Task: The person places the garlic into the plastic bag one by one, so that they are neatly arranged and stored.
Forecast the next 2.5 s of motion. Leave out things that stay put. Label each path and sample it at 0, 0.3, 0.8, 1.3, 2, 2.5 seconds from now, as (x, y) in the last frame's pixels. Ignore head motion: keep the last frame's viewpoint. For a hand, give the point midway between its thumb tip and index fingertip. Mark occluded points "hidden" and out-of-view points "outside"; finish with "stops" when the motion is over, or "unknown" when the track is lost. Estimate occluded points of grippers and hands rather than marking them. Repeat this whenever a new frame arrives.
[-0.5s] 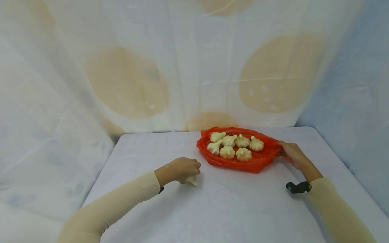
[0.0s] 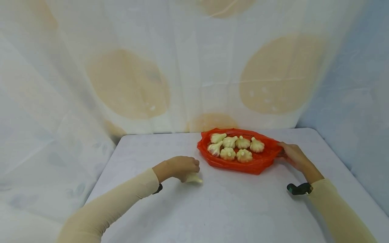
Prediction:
white garlic bulb: (191, 178) (194, 168) (193, 165) (194, 164) (196, 161) (201, 146)
left hand: (192, 177) (196, 170) (194, 166) (194, 165) (196, 161) (201, 148)

